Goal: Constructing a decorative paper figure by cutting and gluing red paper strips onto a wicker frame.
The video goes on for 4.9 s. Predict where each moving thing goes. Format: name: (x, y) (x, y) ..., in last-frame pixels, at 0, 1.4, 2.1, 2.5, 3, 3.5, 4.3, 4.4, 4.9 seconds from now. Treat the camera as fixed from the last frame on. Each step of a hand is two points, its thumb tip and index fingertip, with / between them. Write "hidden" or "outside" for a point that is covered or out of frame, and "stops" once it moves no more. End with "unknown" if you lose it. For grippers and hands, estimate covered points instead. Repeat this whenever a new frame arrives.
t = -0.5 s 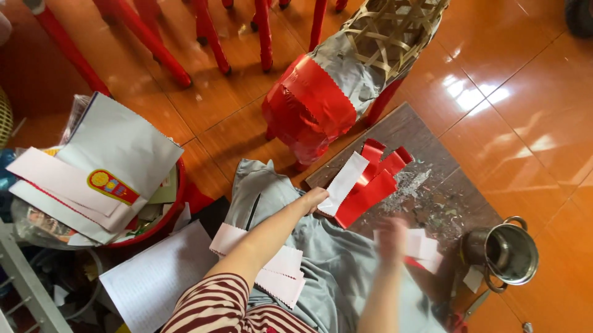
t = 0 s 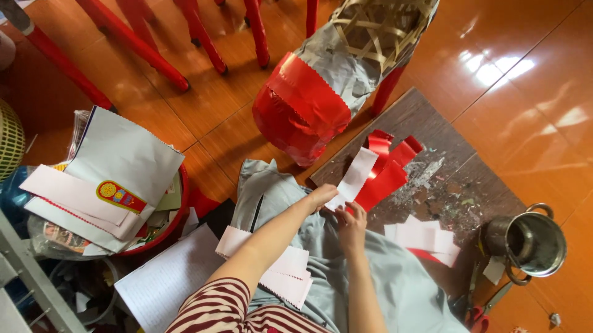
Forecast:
red paper strip with white back and zigzag edge: (353, 179) (327, 59) (334, 57) (332, 57) (327, 57) (333, 63) (357, 68) stops
left hand: (339, 192)/(341, 196) (269, 4)/(262, 22) (296, 27)/(287, 48) (292, 35)/(298, 47) (284, 35)/(294, 33) (279, 41)/(292, 42) (328, 186)/(331, 182) (346, 180)/(344, 168) (367, 173)/(361, 167)
right hand: (339, 214)/(338, 209) (396, 106)/(391, 106) (361, 99)/(353, 107) (355, 101)/(350, 98) (351, 104)/(374, 92) (342, 108)/(359, 92) (366, 179)/(370, 180) (367, 179)/(367, 181) (504, 223)/(508, 222)

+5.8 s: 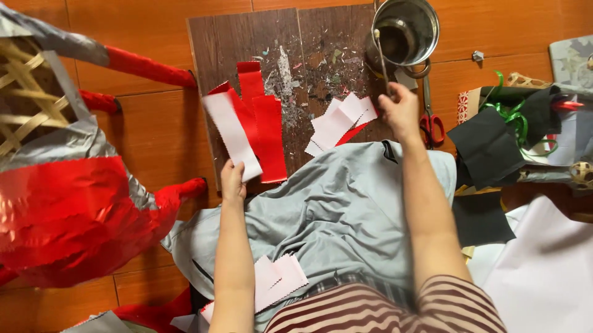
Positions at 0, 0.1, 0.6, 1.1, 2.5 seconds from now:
red paper strip with white back and zigzag edge: (232, 135) (236, 140) (240, 138) (240, 135) (245, 133)
thin glue applicator stick: (383, 63) (379, 62) (314, 131) (236, 124) (246, 121)
left hand: (243, 162)/(243, 153) (246, 163)/(247, 153) (250, 162)/(252, 152) (252, 162)/(256, 158) (251, 159)/(259, 155)
right hand: (384, 92)/(387, 82) (377, 94)/(377, 84) (321, 120)/(311, 116) (271, 149)/(257, 133) (274, 145)/(263, 128)

